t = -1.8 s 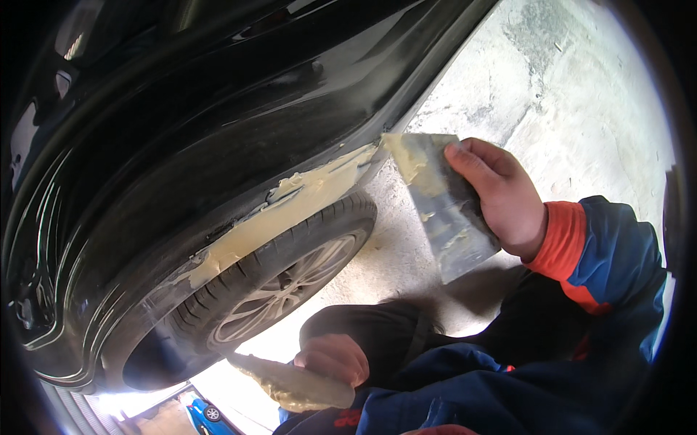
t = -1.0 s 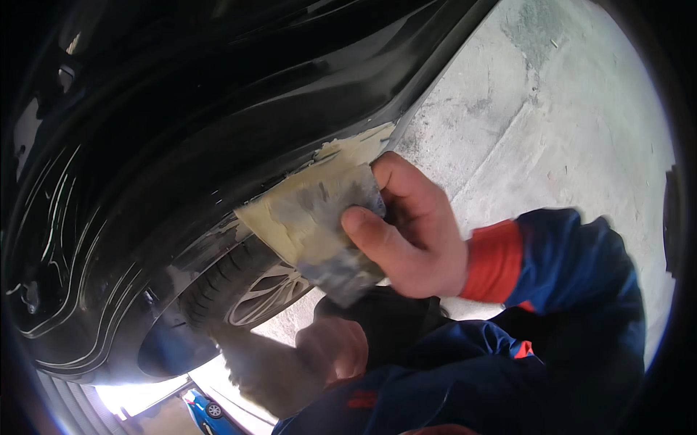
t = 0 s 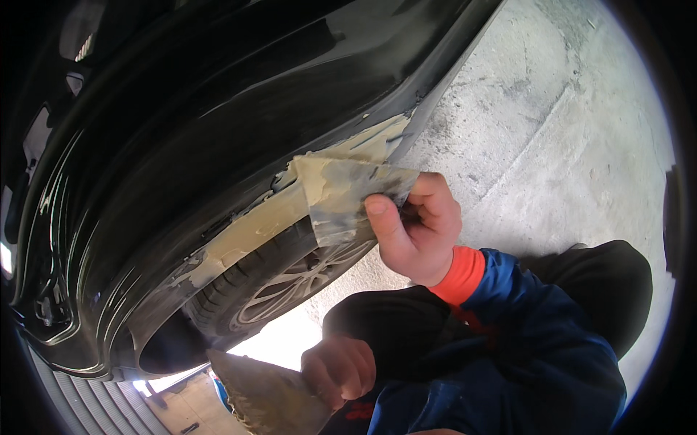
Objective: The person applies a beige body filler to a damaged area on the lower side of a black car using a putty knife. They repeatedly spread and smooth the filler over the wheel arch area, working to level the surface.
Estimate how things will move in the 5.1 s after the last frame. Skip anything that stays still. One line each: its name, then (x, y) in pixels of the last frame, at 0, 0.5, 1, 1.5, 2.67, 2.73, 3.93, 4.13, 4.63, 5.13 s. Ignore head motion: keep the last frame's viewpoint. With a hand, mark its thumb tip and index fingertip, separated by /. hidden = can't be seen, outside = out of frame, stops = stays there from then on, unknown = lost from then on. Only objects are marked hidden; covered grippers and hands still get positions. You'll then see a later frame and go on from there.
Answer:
rectangular metal filler spreader: (348, 196) (381, 171) (414, 149) (443, 303) (376, 432) (394, 420) (358, 227) (353, 216) (345, 200) (346, 201)
wide putty knife loaded with beige filler: (269, 396) (269, 390) (270, 394) (423, 338) (329, 398) (328, 394) (274, 390) (273, 393) stops
left hand: (316, 402)/(334, 407) (326, 408)/(341, 401) (330, 409)/(347, 402) (385, 372)/(430, 356) outside/(388, 415) outside/(390, 414) (291, 402)/(322, 380) (295, 408)/(317, 384) (293, 410)/(313, 378) (296, 410)/(325, 381)
right hand: (359, 206)/(385, 187) (394, 175)/(407, 157) (426, 146)/(435, 136) (446, 251)/(424, 266) outside (433, 434)/outside (357, 249)/(334, 253) (358, 233)/(330, 239) (345, 222)/(324, 216) (349, 223)/(328, 221)

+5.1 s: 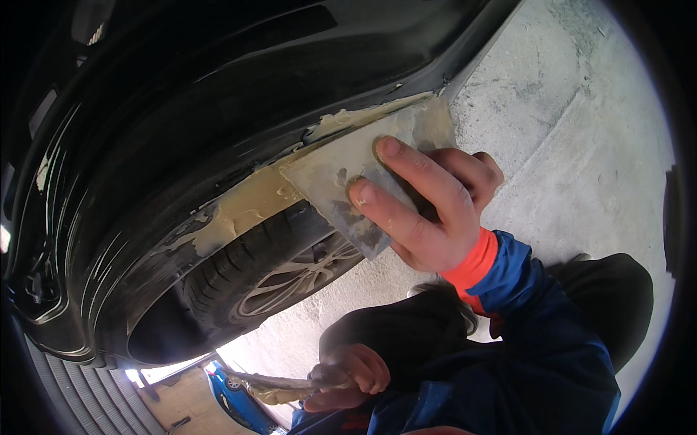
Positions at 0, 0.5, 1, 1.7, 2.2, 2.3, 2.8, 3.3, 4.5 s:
rectangular metal filler spreader: (370, 172) (361, 169) (356, 180) (375, 162) (380, 181) (387, 187) (377, 178) (375, 180) (374, 163)
right hand: (370, 199)/(352, 186) (353, 203)/(337, 188) (358, 217)/(340, 207) (371, 191)/(360, 173) (378, 212)/(358, 202) (378, 213)/(361, 207) (373, 206)/(352, 197) (370, 208)/(351, 196) (372, 196)/(353, 184)

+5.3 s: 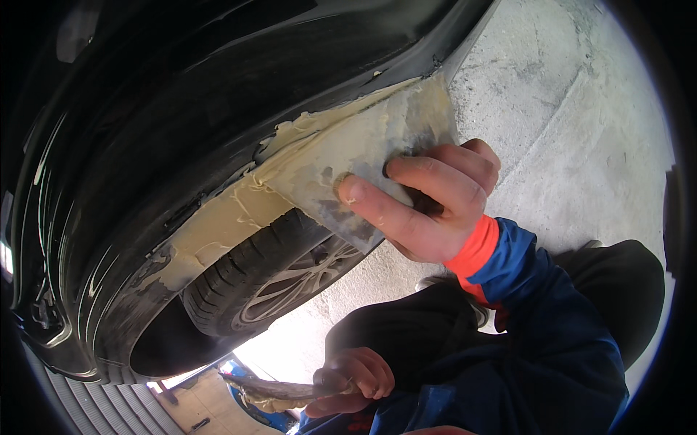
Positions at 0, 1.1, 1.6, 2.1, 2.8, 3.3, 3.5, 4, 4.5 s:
rectangular metal filler spreader: (362, 160) (359, 176) (358, 162) (354, 172) (605, 267) (549, 282) (495, 416) (318, 268) (298, 209)
wide putty knife loaded with beige filler: (272, 394) (274, 393) (275, 395) (275, 397) (433, 331) (390, 334) (394, 342) (264, 398) (260, 406)
left hand: (298, 407)/(336, 378) (298, 409)/(343, 380) (297, 410)/(348, 387) (298, 412)/(351, 387) (389, 374)/(439, 343) (359, 387)/(416, 334) (364, 393)/(418, 345) (294, 403)/(334, 406) (304, 406)/(330, 407)
right hand: (365, 193)/(343, 185) (365, 217)/(341, 207) (361, 200)/(336, 187) (364, 210)/(339, 201) (602, 331)/(597, 242) (554, 357)/(539, 291) (503, 428)/(475, 401) (320, 291)/(357, 266) (300, 228)/(354, 217)

